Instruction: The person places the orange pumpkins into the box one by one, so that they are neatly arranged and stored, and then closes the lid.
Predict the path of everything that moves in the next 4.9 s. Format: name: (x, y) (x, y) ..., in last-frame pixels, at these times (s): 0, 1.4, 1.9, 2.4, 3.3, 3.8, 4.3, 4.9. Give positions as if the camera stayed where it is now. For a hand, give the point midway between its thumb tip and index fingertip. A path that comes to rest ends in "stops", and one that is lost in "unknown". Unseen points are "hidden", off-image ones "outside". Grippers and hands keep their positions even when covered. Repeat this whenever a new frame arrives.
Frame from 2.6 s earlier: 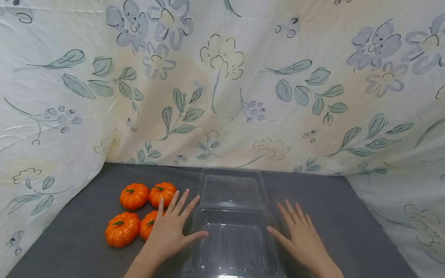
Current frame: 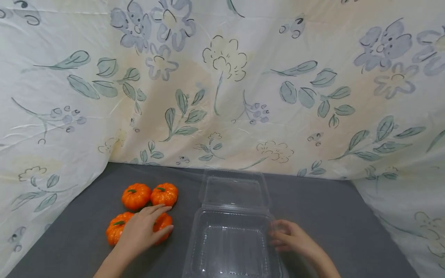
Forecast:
small orange pumpkin: (159, 228) (161, 226) (161, 225) (164, 225) (178, 214) (195, 210) (214, 212) (242, 229)
left hand: (173, 219) (167, 229) (169, 226) (170, 225) (186, 214) (203, 211) (221, 215) (250, 233)

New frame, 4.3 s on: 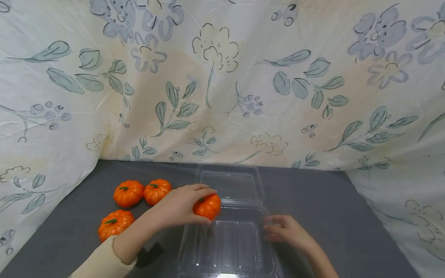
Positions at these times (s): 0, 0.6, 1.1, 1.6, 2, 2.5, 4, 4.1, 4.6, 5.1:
small orange pumpkin: (207, 207) (236, 223) (245, 235) (248, 236) (248, 237) (245, 234) stops
left hand: (215, 209) (244, 226) (252, 240) (255, 241) (258, 242) (236, 229) (135, 216) (132, 217) (126, 226) (126, 230)

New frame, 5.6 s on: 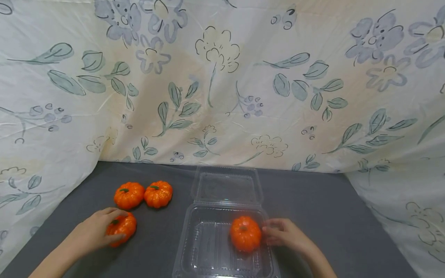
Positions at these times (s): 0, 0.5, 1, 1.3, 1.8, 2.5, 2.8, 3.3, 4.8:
small orange pumpkin: (120, 229) (121, 227) (121, 227) (121, 227) (128, 220) (165, 209) (185, 207) (204, 214) (209, 228)
left hand: (127, 229) (129, 228) (129, 229) (130, 228) (137, 222) (174, 212) (194, 210) (211, 219) (218, 236)

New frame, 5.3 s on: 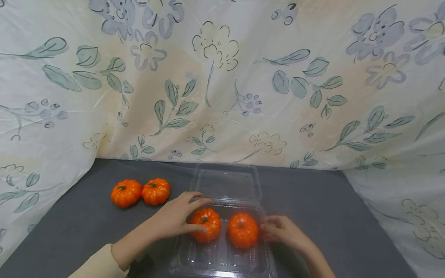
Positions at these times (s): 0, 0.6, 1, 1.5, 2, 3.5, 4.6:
left hand: (211, 218) (191, 207) (184, 204) (175, 198) (167, 197) (163, 199) (164, 191)

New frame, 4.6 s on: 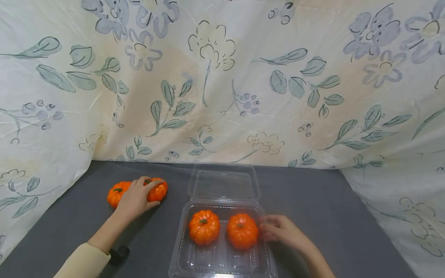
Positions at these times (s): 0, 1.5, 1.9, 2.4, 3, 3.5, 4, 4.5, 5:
small orange pumpkin: (155, 190) (172, 203) (183, 209) (198, 225) (204, 242) (206, 253) stops
left hand: (161, 194) (180, 207) (192, 215) (206, 230) (214, 247) (216, 259) stops

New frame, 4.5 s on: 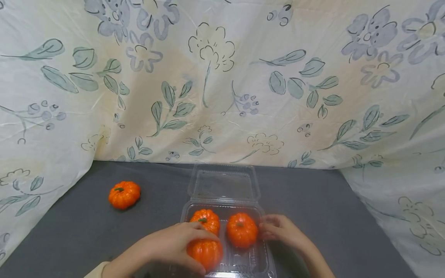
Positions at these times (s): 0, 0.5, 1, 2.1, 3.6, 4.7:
left hand: (213, 260) (214, 257) (210, 258) (190, 250) (143, 212) (129, 198)

